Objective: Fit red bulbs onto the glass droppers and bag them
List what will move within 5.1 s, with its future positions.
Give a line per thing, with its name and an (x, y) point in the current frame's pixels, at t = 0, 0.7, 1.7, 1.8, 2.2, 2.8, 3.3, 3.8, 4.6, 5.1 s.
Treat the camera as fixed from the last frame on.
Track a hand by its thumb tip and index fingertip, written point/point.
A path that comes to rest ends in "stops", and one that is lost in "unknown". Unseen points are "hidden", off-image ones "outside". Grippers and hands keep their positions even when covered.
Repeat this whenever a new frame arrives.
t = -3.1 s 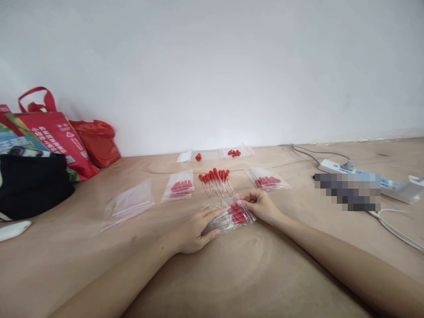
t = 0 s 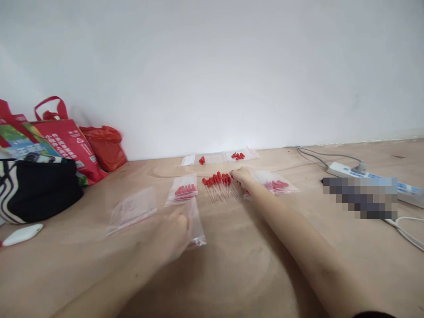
clear zip bag: (189, 224) (206, 230) (216, 229) (217, 229) (221, 229) (234, 225) (236, 226) stops
glass dropper with red bulb: hidden (268, 210) (259, 207) (259, 207) (250, 214) (245, 224) (238, 233) stops
glass dropper with red bulb: hidden hidden hidden hidden hidden hidden hidden (233, 187) (270, 201) (246, 221)
left hand: (192, 214)/(185, 229) (223, 254)/(226, 228) unknown

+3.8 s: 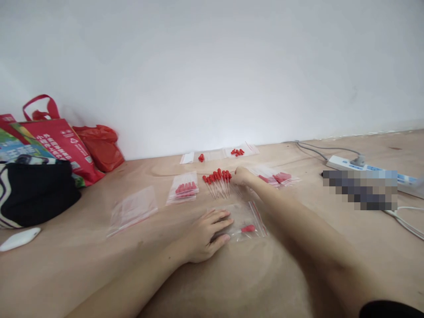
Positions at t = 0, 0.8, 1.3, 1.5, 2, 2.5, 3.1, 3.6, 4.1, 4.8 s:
glass dropper with red bulb: (234, 183) (272, 195) (249, 216) (243, 223) stops
glass dropper with red bulb: hidden hidden hidden hidden (231, 182) (245, 187) (268, 196) (249, 210) (239, 220) (239, 220)
right hand: (230, 182)/(230, 178) (270, 188)/(276, 179) (259, 213)/(257, 210) (256, 218)/(252, 220) (236, 183)/(236, 177) unknown

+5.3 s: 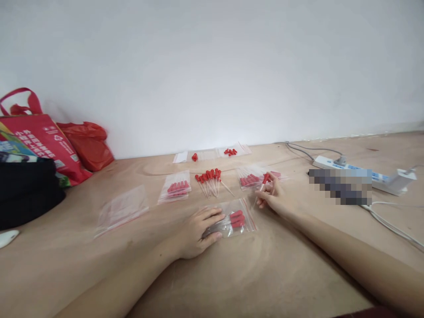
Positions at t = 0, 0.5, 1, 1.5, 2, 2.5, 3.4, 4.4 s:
glass dropper with red bulb: (260, 190) (249, 197) (234, 211) (229, 214) stops
glass dropper with red bulb: hidden hidden hidden (218, 181) (220, 180) (258, 188) (237, 205) (227, 210)
right hand: (255, 192)/(265, 174) (251, 191)/(255, 192) (239, 209)/(245, 219) (238, 187)/(238, 184) (221, 181)/(222, 175) (255, 186)/(256, 170) (242, 203)/(245, 200) (242, 206)/(242, 209)

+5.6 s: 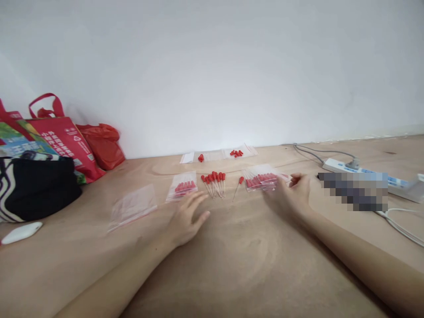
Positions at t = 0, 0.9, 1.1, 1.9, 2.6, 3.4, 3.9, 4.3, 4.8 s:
clear zip bag: (133, 207) (140, 195) (218, 216) (236, 240) (233, 236) (233, 234) (240, 221) stops
glass dropper with red bulb: (238, 187) (245, 180) (268, 185) (268, 195) (263, 200) (244, 222) (240, 225) stops
left hand: (205, 210)/(206, 196) (156, 187)/(160, 184) (207, 218)/(219, 220) (223, 221)/(232, 212) (238, 245)/(242, 219) (235, 238)/(241, 214) (224, 235)/(231, 224) (222, 232)/(231, 227) (224, 239)/(230, 226)
right hand: (276, 180)/(282, 179) (245, 182)/(245, 165) (264, 183)/(274, 165) (272, 184)/(275, 182) (265, 190)/(269, 189) (251, 223)/(249, 220) (255, 221)/(246, 221) (233, 181)/(231, 181) (229, 170)/(228, 172)

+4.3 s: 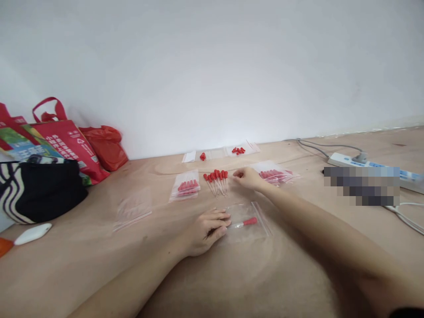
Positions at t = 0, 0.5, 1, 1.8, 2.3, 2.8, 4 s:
glass dropper with red bulb: (226, 181) (229, 180) (275, 195) (244, 213) (240, 218) stops
glass dropper with red bulb: hidden hidden (223, 181) (223, 181) (223, 181) (222, 181) (249, 204)
left hand: (225, 231)/(235, 225) (228, 237)/(233, 224) (227, 236)/(234, 222) (227, 235)/(230, 206) (227, 235)/(233, 215) (226, 237)/(232, 221) (227, 234)/(232, 209)
right hand: (235, 178)/(234, 179) (231, 168)/(230, 169) (281, 178)/(280, 178) (255, 207)/(258, 206) (251, 193)/(251, 196) (218, 168)/(220, 166) (256, 200)/(261, 198)

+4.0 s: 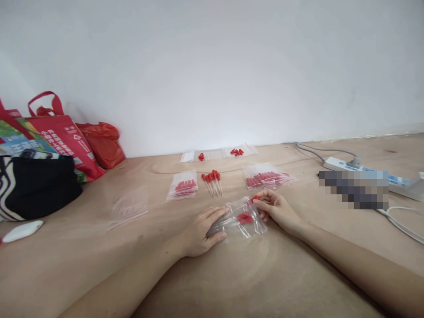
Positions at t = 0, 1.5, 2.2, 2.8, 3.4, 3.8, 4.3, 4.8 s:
glass dropper with red bulb: (247, 205) (236, 214) (236, 214) hidden hidden hidden hidden hidden
glass dropper with red bulb: (219, 183) (247, 176) (274, 190) (263, 194) (251, 203) (239, 212) (236, 212) hidden
glass dropper with red bulb: hidden (221, 183) (221, 183) (221, 183) (221, 183) (221, 183) (221, 183) (244, 183)
right hand: (254, 201)/(258, 199) (244, 178)/(248, 161) (274, 183)/(281, 177) (270, 188)/(277, 187) (256, 198)/(260, 197) (247, 206)/(246, 209) (245, 192)/(248, 194) unknown

